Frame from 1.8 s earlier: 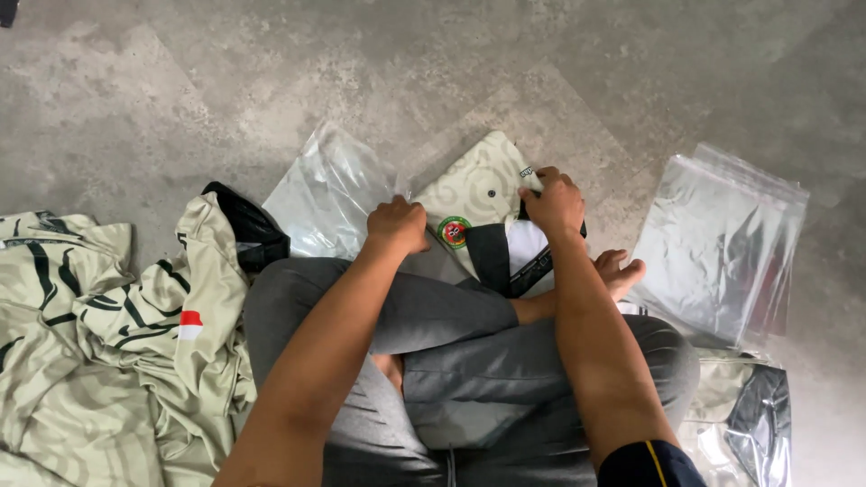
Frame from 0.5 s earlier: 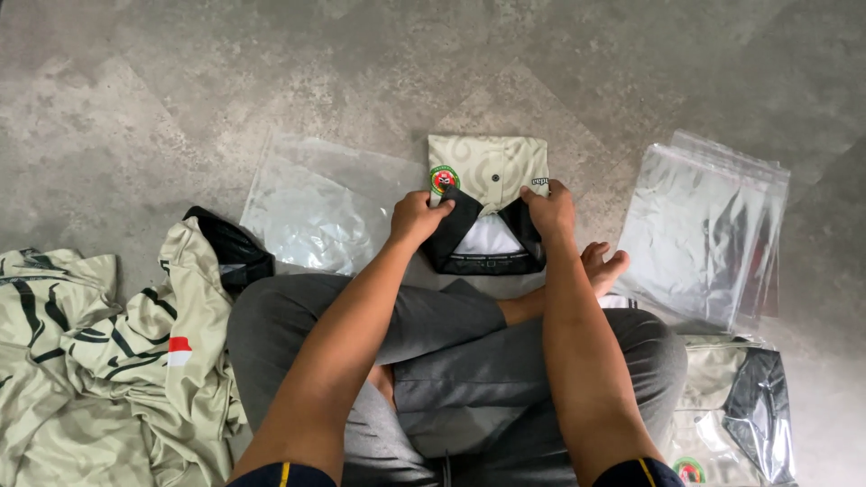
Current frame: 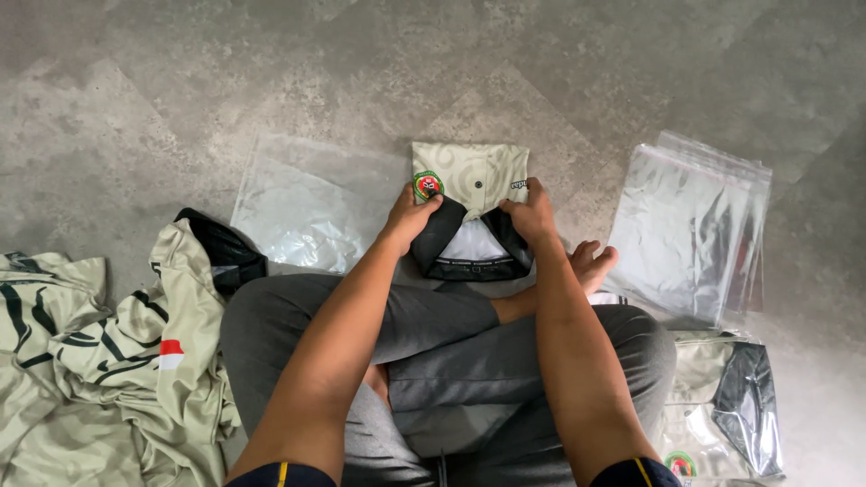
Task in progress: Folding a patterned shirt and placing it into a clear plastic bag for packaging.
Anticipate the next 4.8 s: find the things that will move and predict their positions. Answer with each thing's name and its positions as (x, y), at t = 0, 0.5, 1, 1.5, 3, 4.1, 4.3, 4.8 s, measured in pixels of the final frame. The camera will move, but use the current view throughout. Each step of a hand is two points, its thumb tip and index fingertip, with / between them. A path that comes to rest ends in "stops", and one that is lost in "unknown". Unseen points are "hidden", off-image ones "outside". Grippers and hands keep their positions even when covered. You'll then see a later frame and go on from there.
folded beige polo shirt with black collar: (471, 207) (460, 214) (452, 216) (455, 216) (476, 224) (445, 221) stops
clear plastic bag: (319, 206) (319, 206) (319, 206) (319, 206) (346, 162) (365, 138) (391, 120) (400, 129)
left hand: (446, 194)/(427, 187) (446, 210)/(431, 201) (448, 212)/(437, 207) (447, 200)/(450, 209) (413, 225)/(397, 204) (393, 177)/(398, 171) (400, 176)/(409, 172) (416, 188)/(428, 184)
right hand: (503, 203)/(517, 189) (476, 210)/(488, 188) (455, 210)/(467, 194) (451, 186)/(464, 190) (471, 226)/(487, 210) (444, 240)/(454, 219) (446, 237)/(456, 217) (445, 242)/(452, 223)

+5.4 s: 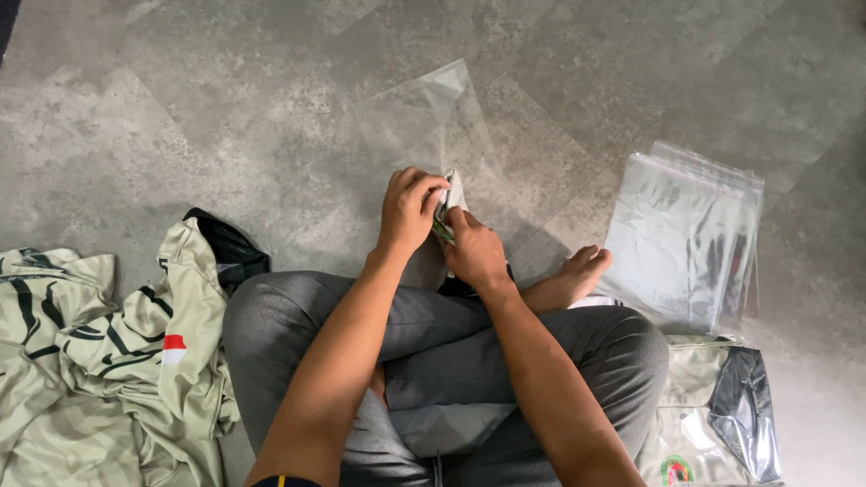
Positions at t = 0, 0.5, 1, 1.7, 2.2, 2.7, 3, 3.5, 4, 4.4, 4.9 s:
folded beige polo shirt with black collar: (449, 219) (461, 220) (453, 221) (453, 222) (470, 216) (463, 213) (473, 210) (483, 205) (492, 203) (498, 200) (464, 209)
clear plastic bag: (428, 135) (454, 147) (439, 147) (441, 143) (476, 168) (464, 160) (476, 170) (492, 178) (501, 185) (503, 192) (471, 208)
left hand: (441, 192)/(449, 187) (455, 213)/(457, 209) (447, 199)/(386, 167) (426, 167)/(412, 165) (453, 183)/(446, 183) (419, 159)/(437, 173) (457, 181)/(452, 197) (482, 212)/(448, 200) (484, 227)/(456, 207) (483, 223)/(456, 214) (420, 162)/(446, 186)
right hand: (447, 244)/(449, 224) (458, 227)/(473, 216) (451, 229)/(464, 215) (449, 226)/(463, 214) (465, 215)/(480, 203) (458, 203)/(476, 197) (474, 194)/(491, 188) (488, 204)/(500, 190) (501, 193)/(517, 188) (503, 189)/(517, 185) (467, 195)/(480, 191)

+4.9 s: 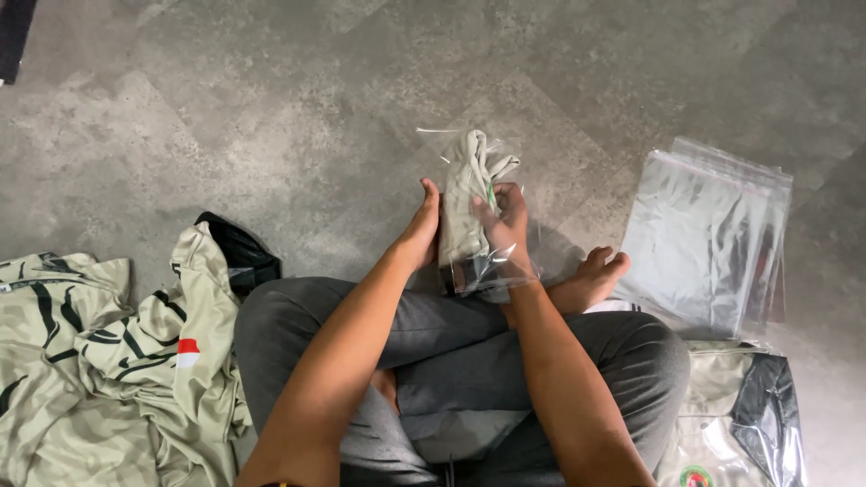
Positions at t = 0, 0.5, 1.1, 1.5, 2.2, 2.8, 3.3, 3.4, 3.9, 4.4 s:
left hand: (425, 164)/(453, 187) (429, 170)/(438, 193) (427, 167)/(435, 186) (430, 169)/(439, 193) (438, 179)/(413, 192) (447, 184)/(413, 191) (448, 193)/(415, 190) (448, 194)/(415, 190) (446, 193)/(415, 193) (444, 201)/(417, 195)
right hand: (474, 195)/(488, 191) (464, 209)/(479, 200) (463, 213)/(475, 203) (461, 213)/(473, 203) (466, 207)/(490, 189) (468, 215)/(495, 187) (476, 209)/(511, 187) (475, 208)/(510, 189) (486, 197)/(499, 172) (472, 213)/(491, 187)

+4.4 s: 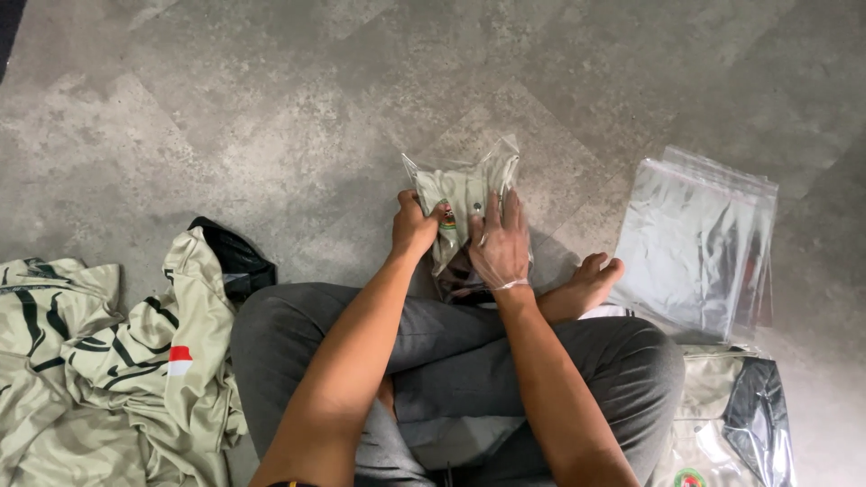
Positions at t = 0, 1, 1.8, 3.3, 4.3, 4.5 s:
left hand: (445, 205)/(418, 199) (429, 203)/(418, 199) (432, 193)/(416, 199) (441, 204)/(418, 201) stops
right hand: (474, 217)/(492, 192) (472, 260)/(466, 224) (442, 266)/(445, 224) (448, 267)/(482, 231) (446, 254)/(475, 218) (444, 253)/(470, 217)

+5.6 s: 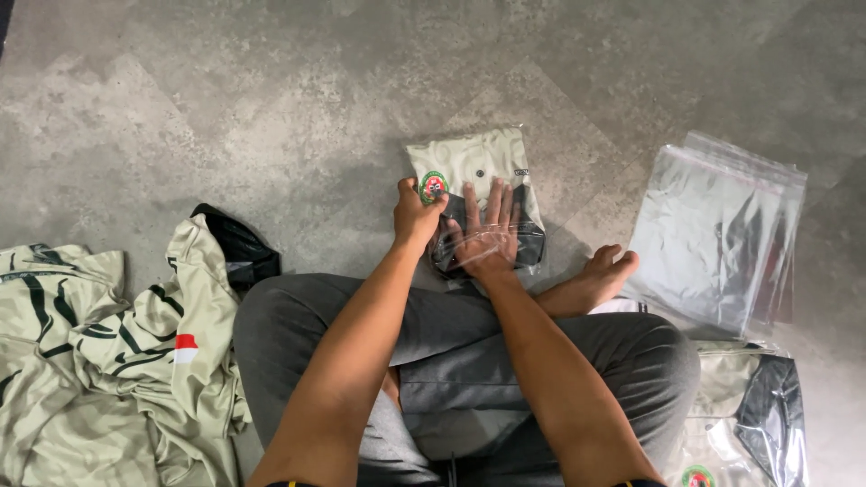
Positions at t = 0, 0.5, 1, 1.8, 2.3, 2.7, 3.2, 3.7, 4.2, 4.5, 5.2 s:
left hand: (444, 196)/(416, 182) (440, 196)/(414, 183) (441, 197)/(416, 184) (421, 183)/(408, 183) (459, 195)/(436, 176) (503, 263)/(502, 243) (523, 252)/(516, 249) (522, 256)/(518, 252) (523, 255)/(520, 256) (519, 257)/(514, 250) (514, 251)/(519, 253)
right hand: (449, 222)/(468, 185) (466, 212)/(500, 184) (473, 206)/(512, 180) (431, 246)/(428, 216) (435, 248)/(438, 211) (499, 236)/(477, 191) (487, 260)/(511, 224) (509, 248)/(524, 214) (486, 256)/(515, 225) (509, 251)/(522, 215) (507, 248)/(528, 215)

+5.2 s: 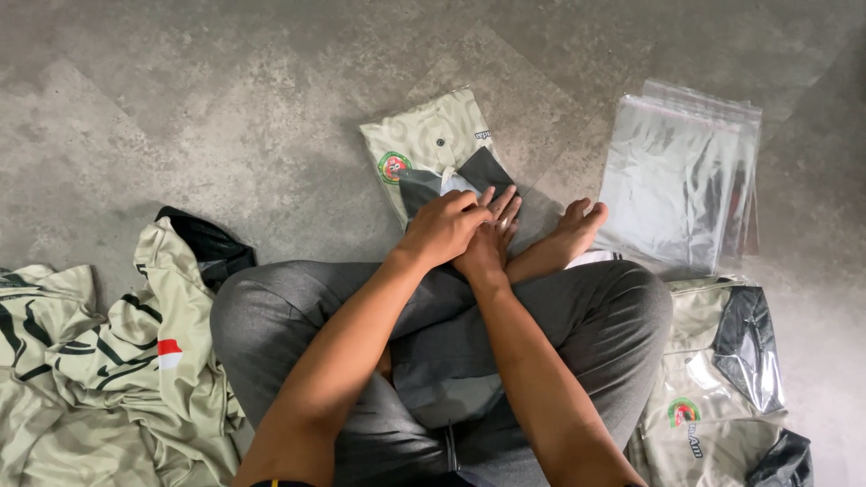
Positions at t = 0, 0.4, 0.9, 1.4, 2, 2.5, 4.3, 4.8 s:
folded beige polo shirt with black collar: (437, 164) (439, 164) (435, 168) (432, 162) (433, 157) (431, 154) stops
left hand: (478, 218)/(483, 220) (479, 224)/(486, 218) (446, 217)/(441, 207) (460, 228)/(456, 224) (456, 235)/(445, 222) (448, 227)/(444, 217) (402, 186)/(390, 187) (404, 187)/(389, 184)
right hand: (475, 218)/(491, 182) (481, 213)/(498, 183) (438, 238)/(444, 201) (422, 230)/(425, 208) (438, 219)/(429, 188) (448, 206)/(422, 175) (528, 166)/(535, 164) (503, 170)/(504, 171)

